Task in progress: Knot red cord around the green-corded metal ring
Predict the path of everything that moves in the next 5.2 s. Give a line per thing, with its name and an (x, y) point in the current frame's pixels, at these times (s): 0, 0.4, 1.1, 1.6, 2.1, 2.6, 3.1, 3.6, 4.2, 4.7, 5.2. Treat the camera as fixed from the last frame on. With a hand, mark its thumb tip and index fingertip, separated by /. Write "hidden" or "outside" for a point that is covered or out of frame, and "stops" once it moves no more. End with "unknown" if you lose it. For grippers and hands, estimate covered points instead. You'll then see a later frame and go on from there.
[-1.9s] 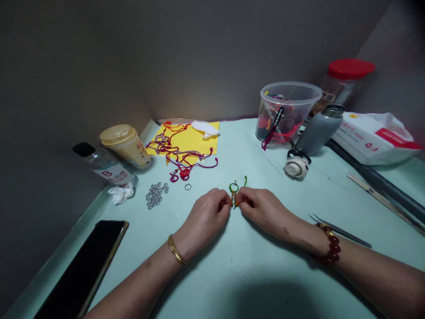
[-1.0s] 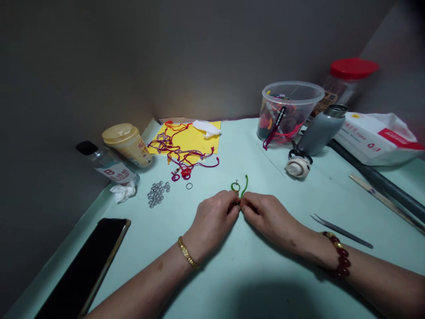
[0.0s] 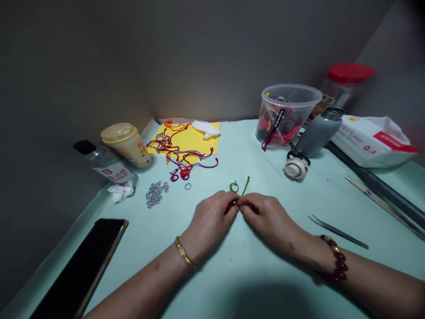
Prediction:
left hand: (234, 207)/(242, 204) (231, 208)/(233, 206) (231, 207)/(230, 211) (230, 208)/(232, 211) (229, 204)/(229, 212) (222, 199)/(226, 204) (228, 207)/(224, 208) (228, 204)/(227, 208) (227, 204)/(225, 210) (225, 206)/(229, 209) (230, 202)/(230, 211)
right hand: (246, 208)/(239, 213) (244, 208)/(242, 211) (247, 210)/(251, 219) (248, 212)/(236, 214) (251, 198)/(250, 205) (251, 198)/(247, 201) (242, 205)/(247, 208) (241, 204)/(245, 211) (242, 211)/(244, 213) (242, 207)/(238, 210) (241, 205)/(240, 212)

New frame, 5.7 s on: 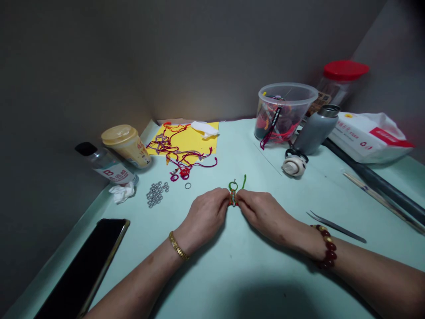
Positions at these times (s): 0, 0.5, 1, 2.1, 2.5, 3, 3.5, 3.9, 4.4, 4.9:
left hand: (227, 201)/(230, 207) (224, 203)/(232, 207) (228, 205)/(228, 210) (228, 206)/(238, 195) (229, 206)/(239, 198) (230, 208)/(229, 211) (228, 206)/(232, 211) (233, 218)/(222, 236) (227, 207)/(224, 207) (224, 217)/(226, 220)
right hand: (240, 203)/(239, 210) (243, 205)/(238, 209) (241, 203)/(241, 208) (241, 207)/(242, 210) (240, 210)/(239, 215) (240, 204)/(240, 209) (241, 203)/(237, 210) (243, 220)/(249, 233) (246, 208)/(249, 213) (245, 213)/(247, 218)

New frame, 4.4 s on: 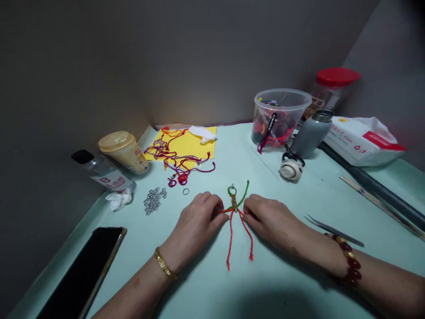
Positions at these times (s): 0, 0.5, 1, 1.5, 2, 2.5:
metal ring with knotted green and red cords: (234, 205) (234, 209) (231, 221) (227, 211) stops
left hand: (226, 213)/(222, 213) (223, 223)/(225, 226) (225, 243)/(224, 250) (229, 196)/(225, 203) (232, 197)/(225, 203) (241, 200)/(228, 209)
right hand: (245, 213)/(248, 219) (244, 219)/(246, 224) (230, 212)/(233, 208) (237, 223)/(229, 214) (248, 207)/(238, 208) (250, 205)/(239, 206)

